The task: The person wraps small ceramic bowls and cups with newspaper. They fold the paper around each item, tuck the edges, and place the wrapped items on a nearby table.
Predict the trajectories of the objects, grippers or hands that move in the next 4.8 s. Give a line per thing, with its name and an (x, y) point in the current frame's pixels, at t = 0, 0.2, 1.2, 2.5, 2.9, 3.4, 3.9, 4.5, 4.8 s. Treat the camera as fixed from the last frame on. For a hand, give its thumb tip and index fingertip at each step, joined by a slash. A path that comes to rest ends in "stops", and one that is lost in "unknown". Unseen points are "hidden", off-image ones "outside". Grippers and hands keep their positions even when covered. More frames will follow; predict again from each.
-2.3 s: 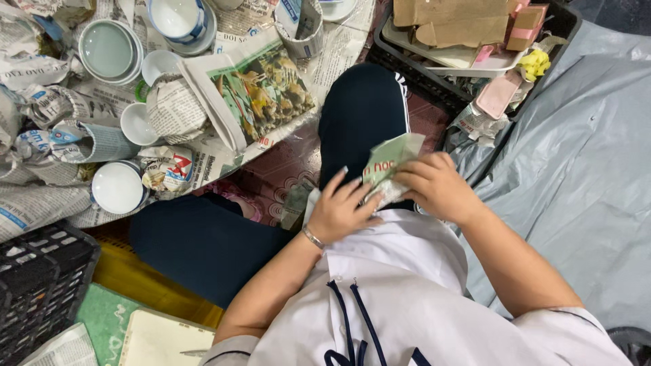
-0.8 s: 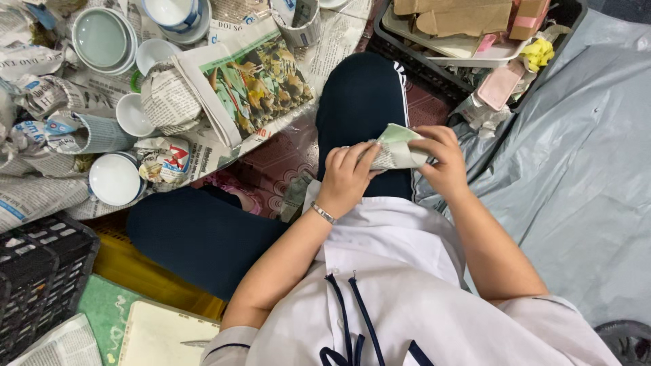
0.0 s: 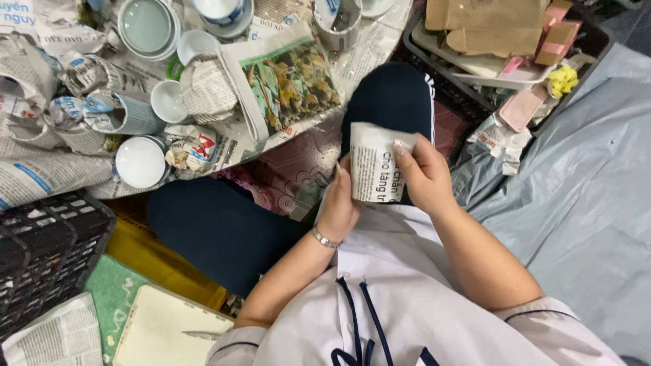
small cup wrapped in newspaper: (379, 165) (373, 165) (300, 143) (155, 174) (199, 168) (205, 156) (220, 148) (234, 144) (243, 142)
folded newspaper stack with green print: (282, 79) (282, 79) hidden (265, 166) (280, 15) (301, 29) (253, 40) stops
left hand: (342, 168)/(362, 150) (339, 172)/(361, 154) (301, 159)/(293, 135) (159, 184)/(175, 168) (201, 178)/(209, 156) (211, 163)/(211, 145) (232, 155)/(226, 144) (220, 161)/(234, 139) (238, 160)/(245, 142)
right hand: (398, 152)/(394, 153) (392, 158)/(394, 161) (321, 152)/(327, 137) (314, 150)/(299, 132) (309, 64)/(292, 41) (313, 85)/(316, 69) (271, 122)/(264, 87) (259, 135)/(238, 125) (260, 129)/(248, 123)

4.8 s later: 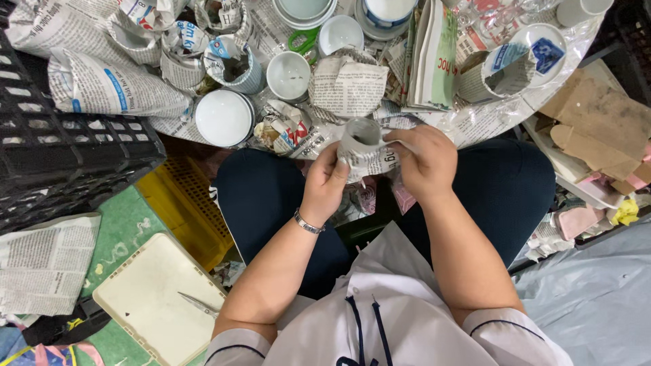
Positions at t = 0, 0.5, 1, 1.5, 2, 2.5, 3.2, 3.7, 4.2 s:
small cup wrapped in newspaper: (363, 147) (373, 187) (381, 181) (357, 173) (376, 206) (363, 205) (364, 174) (365, 161) (369, 214)
left hand: (346, 161)/(352, 142) (356, 176)/(371, 173) (359, 171)/(364, 152) (370, 188)/(360, 160) (370, 243)/(385, 212) (368, 224)/(369, 220) (376, 181)/(368, 165) (360, 163)/(358, 154) (369, 233)/(373, 223)
right hand: (395, 149)/(392, 139) (387, 193)/(357, 154) (380, 204)/(372, 172) (345, 190)/(351, 155) (361, 239)/(349, 203) (360, 196)/(352, 190) (365, 160)/(365, 156) (373, 137)/(376, 139) (364, 224)/(362, 200)

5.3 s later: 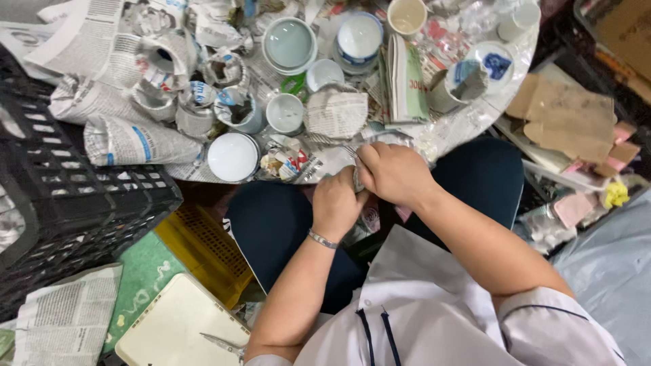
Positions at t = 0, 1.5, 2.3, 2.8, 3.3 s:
small cup wrapped in newspaper: (357, 176) (327, 201) hidden hidden hidden
left hand: (369, 187)/(355, 176) (345, 211)/(350, 201) (328, 157)/(329, 147) (334, 153)/(335, 142) (341, 159)/(345, 151)
right hand: (359, 166)/(366, 157) (315, 192)/(303, 178) outside outside (232, 8)/outside

